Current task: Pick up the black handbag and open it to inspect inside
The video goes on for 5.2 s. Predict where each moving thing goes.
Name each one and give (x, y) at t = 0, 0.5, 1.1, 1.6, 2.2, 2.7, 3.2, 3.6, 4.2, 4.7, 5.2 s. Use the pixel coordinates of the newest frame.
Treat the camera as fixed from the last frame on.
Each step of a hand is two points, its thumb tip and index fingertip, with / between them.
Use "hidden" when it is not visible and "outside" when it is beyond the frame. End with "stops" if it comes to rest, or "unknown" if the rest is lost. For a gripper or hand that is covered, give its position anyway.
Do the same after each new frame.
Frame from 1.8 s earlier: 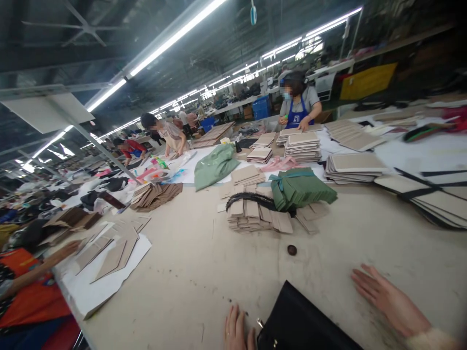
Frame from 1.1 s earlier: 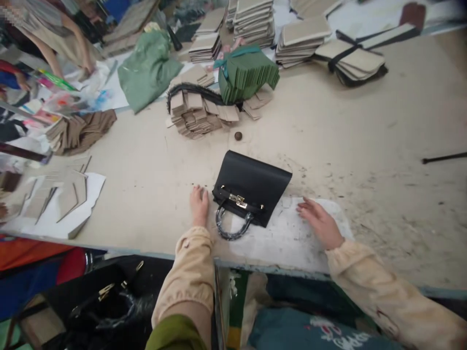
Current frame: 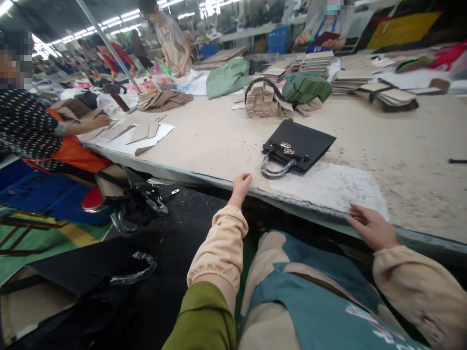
black handbag: (298, 147) (298, 147) (298, 147) (294, 147) (293, 148) (296, 147) (307, 151) (350, 175) (322, 176) (311, 178) (318, 182)
left hand: (252, 176)/(252, 176) (245, 174)/(244, 175) (258, 174)/(251, 170) (277, 168)/(267, 149) (278, 167)/(276, 165) (286, 175)/(282, 174) (326, 111)/(314, 125) (342, 96)/(315, 119) (308, 155)/(292, 155) (331, 129)/(331, 122) (339, 125)/(339, 130)
right hand: (346, 217)/(347, 207) (347, 218)/(349, 208) (346, 217)/(348, 209) (346, 216)/(345, 207) (347, 216)/(343, 209) (347, 216)/(343, 210) (348, 213)/(346, 203) (442, 177)/(426, 156) (400, 156)/(392, 133) (390, 148)/(378, 132) (398, 147)/(384, 133)

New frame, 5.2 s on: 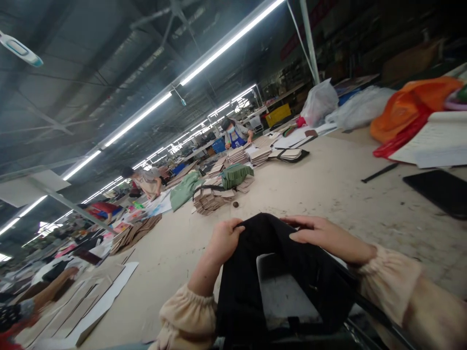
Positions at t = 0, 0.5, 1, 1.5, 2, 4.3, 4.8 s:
black handbag: (281, 280) (290, 274) (287, 275) (279, 275) (270, 283) (296, 245) (287, 297)
left hand: (243, 228)/(248, 229) (258, 219)/(251, 228) (235, 210)/(245, 214) (237, 223)/(237, 234) (212, 228)/(230, 234) (267, 253)/(267, 243) (251, 279)/(257, 263)
right hand: (292, 235)/(278, 219) (295, 235)/(279, 220) (292, 234)/(279, 221) (293, 227)/(279, 228) (307, 286)/(281, 243) unknown

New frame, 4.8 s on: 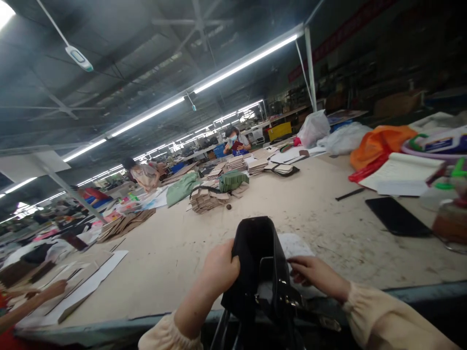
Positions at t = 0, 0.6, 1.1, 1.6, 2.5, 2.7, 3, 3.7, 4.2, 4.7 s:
black handbag: (259, 272) (262, 268) (267, 270) (265, 270) (262, 269) (262, 269) (266, 268) (263, 267) (267, 270) (271, 270)
left hand: (234, 257)/(240, 247) (247, 227)/(249, 225) (253, 216)/(255, 219) (254, 216)/(254, 219) (250, 218)/(250, 221) (249, 218)/(251, 220) (253, 218)/(256, 220) (254, 221)/(253, 215) (260, 222)/(254, 225) (259, 217)/(254, 227)
right hand: (290, 267)/(284, 266) (272, 222)/(266, 225) (273, 220)/(265, 216) (270, 221)/(262, 217) (271, 220)/(262, 219) (271, 220)/(262, 218) (271, 220)/(263, 221) (272, 220)/(263, 222) (272, 220)/(263, 222) (274, 218)/(264, 215)

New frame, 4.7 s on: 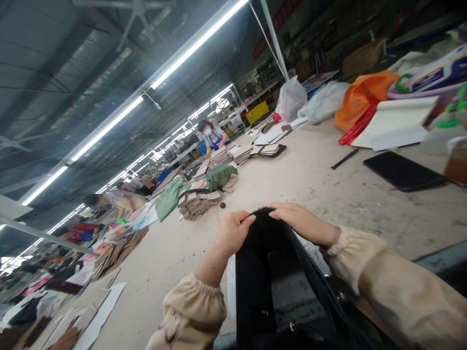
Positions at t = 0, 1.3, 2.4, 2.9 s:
left hand: (253, 217)/(251, 229) (258, 213)/(251, 227) (263, 217)/(254, 224) (261, 212)/(259, 220)

